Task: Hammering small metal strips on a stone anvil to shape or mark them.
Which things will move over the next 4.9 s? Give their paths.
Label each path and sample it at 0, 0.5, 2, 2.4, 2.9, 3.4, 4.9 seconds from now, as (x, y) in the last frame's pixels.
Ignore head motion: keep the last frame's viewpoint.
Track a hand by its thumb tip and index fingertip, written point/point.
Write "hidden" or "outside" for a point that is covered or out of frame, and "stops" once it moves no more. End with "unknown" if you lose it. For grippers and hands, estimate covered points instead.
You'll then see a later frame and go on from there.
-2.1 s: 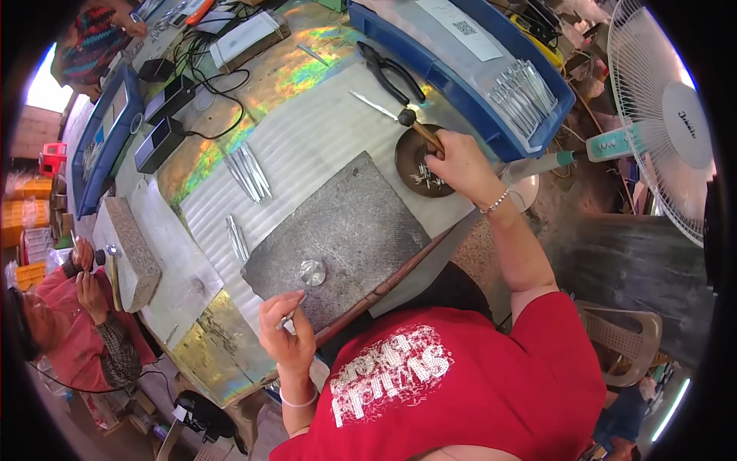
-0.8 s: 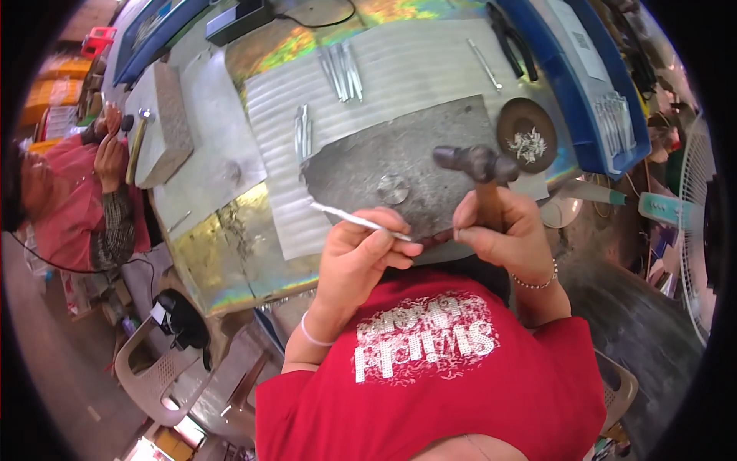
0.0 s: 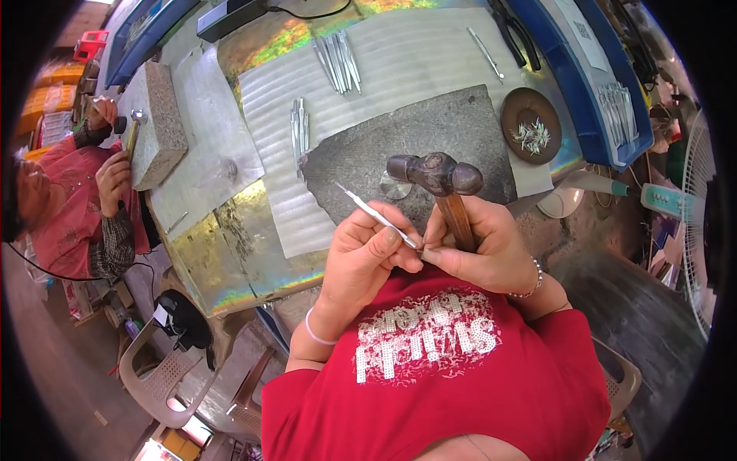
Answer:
ball-peen hammer with wooden handle: (447, 198) (447, 197) (457, 158) (459, 157) (473, 179) (403, 218) (442, 270)
slim silver metal strip: (375, 216) (362, 234) (346, 195) (341, 191) (398, 221) (414, 207) (410, 202)
left hand: (386, 231)/(398, 222) (402, 245)/(404, 235) (377, 192)/(380, 188) (374, 187)/(379, 187) (384, 211)/(395, 190) (399, 208)/(402, 196) (392, 202)/(399, 197)
right hand: (434, 256)/(434, 237) (437, 248)/(434, 232) (439, 202)/(440, 178) (440, 200)/(440, 177) (432, 231)/(430, 200) (440, 245)/(439, 194) (498, 294)/(485, 241)

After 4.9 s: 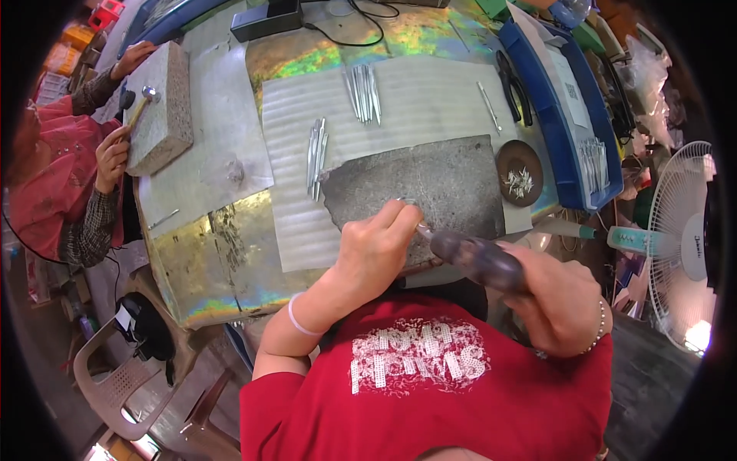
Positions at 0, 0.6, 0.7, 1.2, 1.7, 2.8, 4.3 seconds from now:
ball-peen hammer with wooden handle: (493, 267) (478, 206) (473, 196) (457, 195) stops
slim silver metal strip: (421, 228) (351, 196) (350, 192) (372, 181) (388, 180) (441, 246) (443, 268)
slim silver metal strip with ball tip: (489, 106) (489, 106) (489, 106) (489, 106) (491, 113) (470, 246) (454, 250)
left hand: (403, 227)/(414, 223) (381, 206)/(391, 213) (370, 200)/(384, 206) (399, 200)/(400, 191) (414, 201)/(401, 180) (436, 257)/(438, 233) (455, 249)/(445, 246)
right hand: (507, 304)/(504, 256) (492, 237)/(491, 196) (481, 227)/(480, 188) (482, 195)/(482, 165) (486, 93)/(488, 90) (464, 246)/(460, 238) (457, 206)/(464, 220)

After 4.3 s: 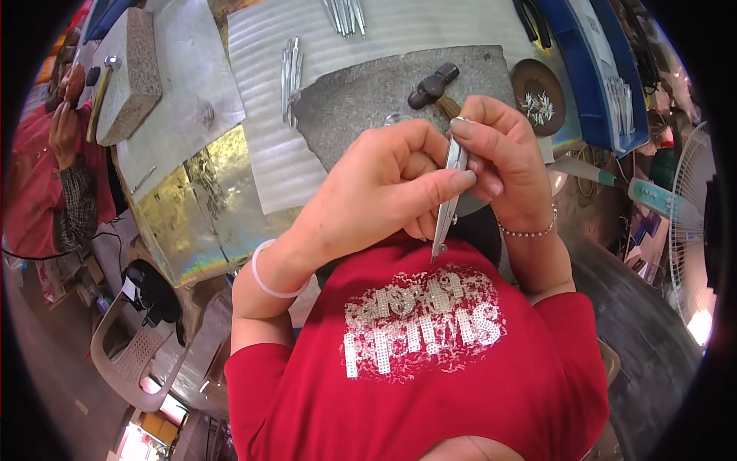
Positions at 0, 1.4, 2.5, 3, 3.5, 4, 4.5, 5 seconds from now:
ball-peen hammer with wooden handle: (446, 105) (446, 105) (446, 105) (446, 105) (468, 108) (500, 124) (487, 178) (513, 177)
slim silver metal strip: (446, 202) (451, 180) (342, 158) (333, 135) (349, 143) (352, 142) (390, 151) (427, 161)
slim silver metal strip with ball tip: (459, 179) (459, 169) (506, 19) (493, 9) stops
left hand: (461, 177)/(449, 173) (473, 172)/(447, 165) (366, 157)/(351, 145) (374, 145)/(376, 134) (386, 145)/(389, 137) (386, 142)/(388, 137) (408, 173)/(418, 149) (400, 160)/(412, 144)
right hand: (461, 121)/(472, 140) (464, 112)/(473, 129) outside (485, 138)/(489, 96) (474, 163)/(479, 117) (485, 165)/(493, 129) (449, 196)/(439, 154) (520, 232)/(527, 153)

